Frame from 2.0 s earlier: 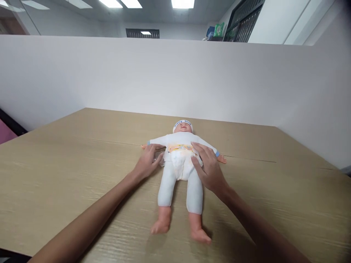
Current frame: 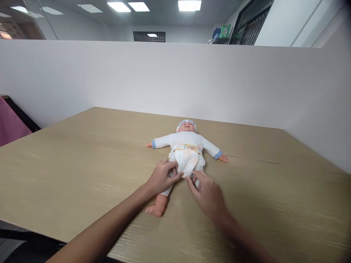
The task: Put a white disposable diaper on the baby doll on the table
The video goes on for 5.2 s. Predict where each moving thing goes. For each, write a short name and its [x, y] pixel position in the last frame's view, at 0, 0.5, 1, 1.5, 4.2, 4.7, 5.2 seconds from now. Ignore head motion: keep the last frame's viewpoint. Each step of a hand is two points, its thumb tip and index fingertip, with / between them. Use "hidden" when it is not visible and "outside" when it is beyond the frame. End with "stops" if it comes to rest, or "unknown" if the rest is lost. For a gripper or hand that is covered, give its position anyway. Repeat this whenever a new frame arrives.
baby doll in white outfit: [186, 155] [186, 155] [186, 155] [186, 155] outside outside outside
left hand: [184, 174]/[175, 176] [181, 173]/[176, 171] [182, 168]/[178, 166] [175, 163]/[174, 164] outside outside outside
right hand: [187, 177]/[191, 183] [186, 178]/[190, 177] [190, 171]/[194, 178] [201, 173]/[200, 172] outside outside unknown

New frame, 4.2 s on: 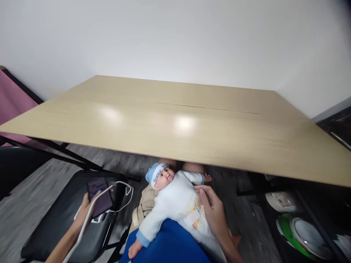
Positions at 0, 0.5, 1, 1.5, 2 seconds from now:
smartphone with white cable: [100, 197] [120, 224] [121, 224] [120, 223] [104, 218]
left hand: [104, 191]/[101, 190] [122, 219]/[116, 204] [121, 220]/[113, 205] [122, 219]/[113, 202] [111, 214]/[101, 197]
right hand: [201, 191]/[196, 190] [193, 211]/[186, 210] [172, 260]/outside [169, 257]/[183, 261] [168, 254]/[181, 256]

